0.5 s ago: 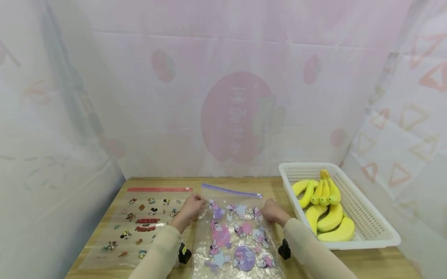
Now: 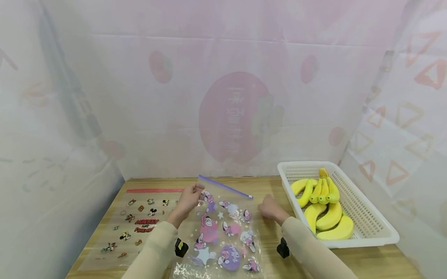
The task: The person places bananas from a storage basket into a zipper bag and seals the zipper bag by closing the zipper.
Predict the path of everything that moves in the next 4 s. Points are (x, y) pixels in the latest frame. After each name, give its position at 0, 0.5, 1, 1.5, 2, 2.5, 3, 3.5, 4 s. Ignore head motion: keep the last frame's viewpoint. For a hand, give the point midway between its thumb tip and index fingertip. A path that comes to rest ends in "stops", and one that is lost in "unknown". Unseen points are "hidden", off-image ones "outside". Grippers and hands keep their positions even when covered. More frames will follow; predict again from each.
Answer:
clear zipper bag with purple zip and pink cartoon print: (222, 231) (218, 229) (216, 228) (212, 227) (211, 226) (212, 222) (210, 221) (207, 219) (204, 217)
left hand: (197, 190) (199, 188) (198, 187) (193, 185) (191, 178) (205, 189) (214, 190) stops
right hand: (258, 202) (241, 184) (233, 189) (232, 199) (230, 202) (225, 201) (220, 207) (216, 208) (215, 209)

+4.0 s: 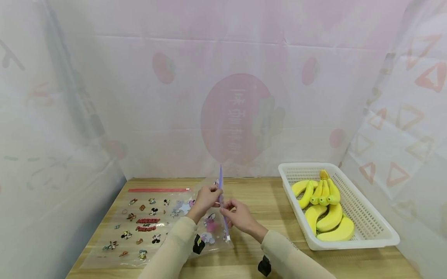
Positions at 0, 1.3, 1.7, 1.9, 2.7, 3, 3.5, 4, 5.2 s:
left hand: (217, 192) (218, 193) (218, 193) (219, 192) (218, 195) (217, 195) (217, 197) (214, 197) (201, 194)
right hand: (216, 209) (218, 208) (218, 207) (220, 207) (221, 209) (223, 209) (226, 208) (227, 208) (236, 207)

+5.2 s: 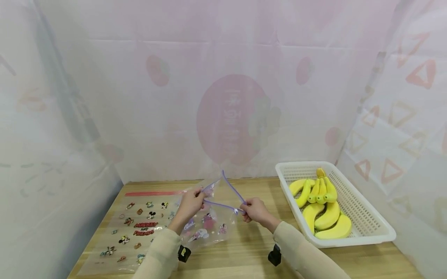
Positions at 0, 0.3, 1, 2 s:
left hand: (199, 196) (199, 195) (207, 198) (207, 199)
right hand: (235, 208) (235, 209) (230, 207) (249, 183)

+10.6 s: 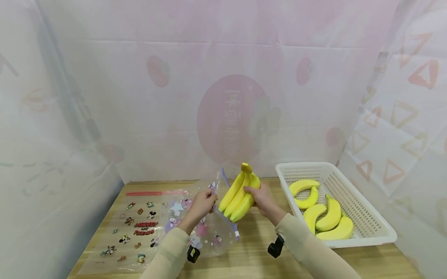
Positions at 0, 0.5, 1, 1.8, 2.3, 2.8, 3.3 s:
bunch of yellow bananas: (240, 195) (234, 203) (229, 205) (222, 214) (220, 214) (216, 216) (212, 219)
left hand: (209, 198) (208, 197) (209, 195) (212, 190) (211, 188) stops
right hand: (239, 186) (234, 190) (231, 194) (228, 204) (228, 204) (224, 209) (231, 199)

